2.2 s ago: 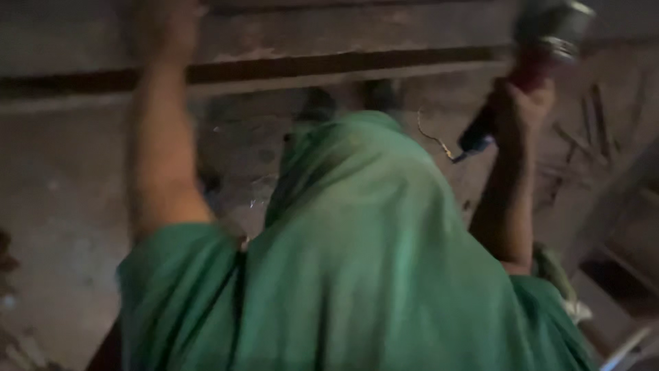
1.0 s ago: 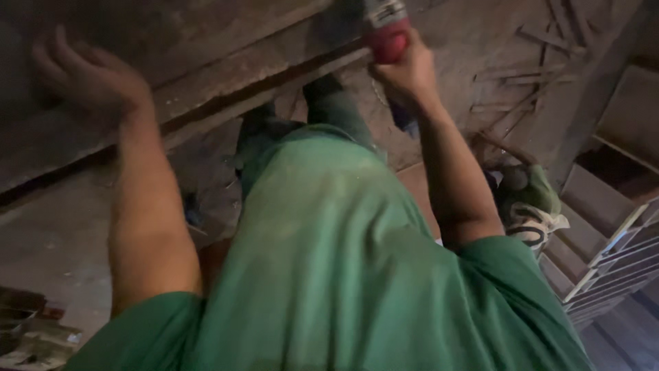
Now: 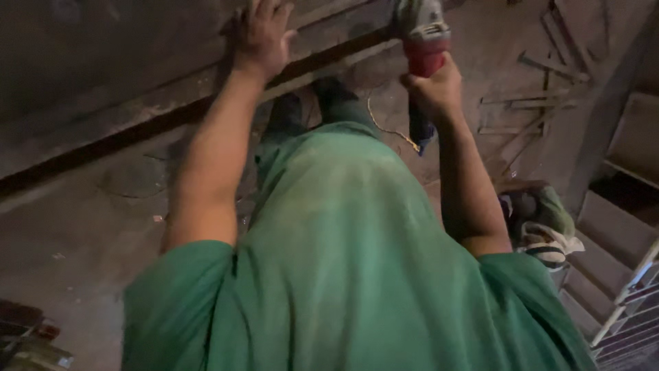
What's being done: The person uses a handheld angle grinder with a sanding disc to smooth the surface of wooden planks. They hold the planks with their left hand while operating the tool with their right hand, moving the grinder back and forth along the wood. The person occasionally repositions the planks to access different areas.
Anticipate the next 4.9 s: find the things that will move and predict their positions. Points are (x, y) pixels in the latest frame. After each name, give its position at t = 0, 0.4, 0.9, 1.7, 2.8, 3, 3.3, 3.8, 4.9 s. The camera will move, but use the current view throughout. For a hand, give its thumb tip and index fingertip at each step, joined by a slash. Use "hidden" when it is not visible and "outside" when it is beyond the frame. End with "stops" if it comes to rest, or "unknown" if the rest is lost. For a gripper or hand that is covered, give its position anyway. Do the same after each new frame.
red and silver angle grinder: (426, 54) (367, 77) (426, 67) (389, 79) (376, 82) (408, 82) (457, 60) (513, 77) (519, 69)
long narrow wooden plank: (329, 10) (303, 40) (310, 53) (307, 48) (329, 43) (346, 34) (328, 44) (335, 38) (330, 35)
left hand: (291, 36)/(290, 7) (260, 3)/outside (215, 21)/(197, 2) (228, 24)/(213, 5) outside outside (215, 29)/(197, 14) (200, 35)/(185, 19) (196, 32)/(180, 22)
right hand: (407, 77)/(425, 57) (364, 97)/(380, 68) (412, 84)/(432, 62) (383, 101)/(403, 72) (376, 106)/(395, 82) (396, 97)/(421, 77) (444, 76)/(464, 59) (516, 53)/(532, 43) (534, 24)/(538, 37)

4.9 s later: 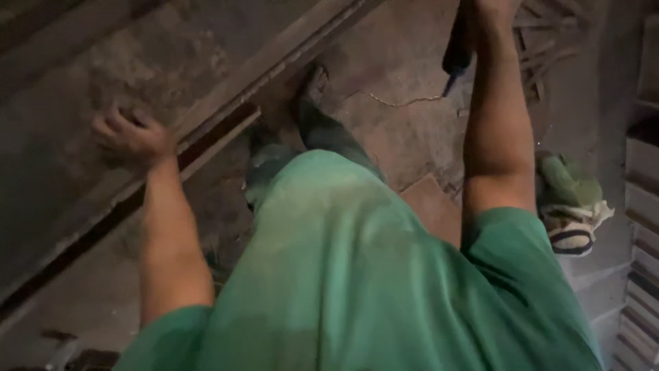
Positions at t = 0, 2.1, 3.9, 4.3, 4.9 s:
red and silver angle grinder: (461, 36) (405, 99) (299, 108) (377, 72) (475, 27)
long narrow wooden plank: (263, 62) (277, 46) hidden (259, 88) (259, 88)
left hand: (135, 107)/(119, 103) (253, 73)/(248, 64) unknown
right hand: outside (385, 120)/(394, 102) (303, 131)/(303, 94) (364, 95)/(375, 68) (454, 34)/(466, 19)

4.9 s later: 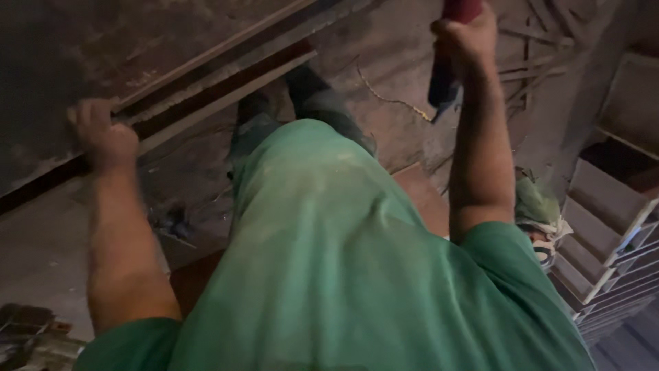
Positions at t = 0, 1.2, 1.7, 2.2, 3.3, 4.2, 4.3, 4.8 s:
red and silver angle grinder: (459, 21) (349, 72) (219, 94) (317, 42) outside (279, 65) (264, 68) (364, 38)
long narrow wooden plank: (221, 52) (149, 66) (169, 52) (191, 36) (208, 29) (186, 37) (183, 39) (240, 26)
left hand: (103, 134)/(114, 113) (4, 163)/outside unknown
right hand: (437, 25)/(452, 10) (331, 98)/(343, 72) (229, 118)/(230, 78) (306, 67)/(326, 35) outside (275, 94)/(287, 55) (266, 96)/(274, 56) (351, 61)/(371, 33)

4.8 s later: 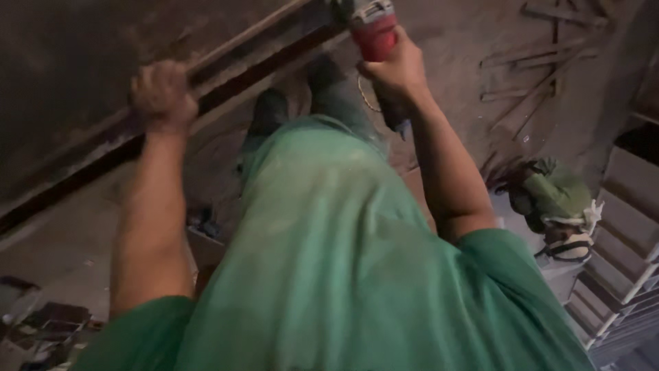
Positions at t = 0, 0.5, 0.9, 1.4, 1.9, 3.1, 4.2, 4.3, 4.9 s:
red and silver angle grinder: (376, 39) (513, 2) (567, 26) (581, 9) (468, 29) (439, 13) outside outside (315, 50)
long narrow wooden plank: (252, 33) (278, 43) (311, 23) (306, 13) outside (277, 22) outside outside outside
left hand: (169, 86)/(178, 73) (154, 118)/(154, 119) (149, 109)/(142, 113) (178, 104)/(169, 88) (178, 69)/(188, 52) (172, 86)/(185, 75) (219, 58)/(225, 40) (256, 7)/(254, 5) unknown
right hand: (363, 63)/(383, 33) (493, 15)/outside outside outside (442, 47)/(457, 30) (420, 35)/(440, 12) outside outside (312, 80)/(323, 37)

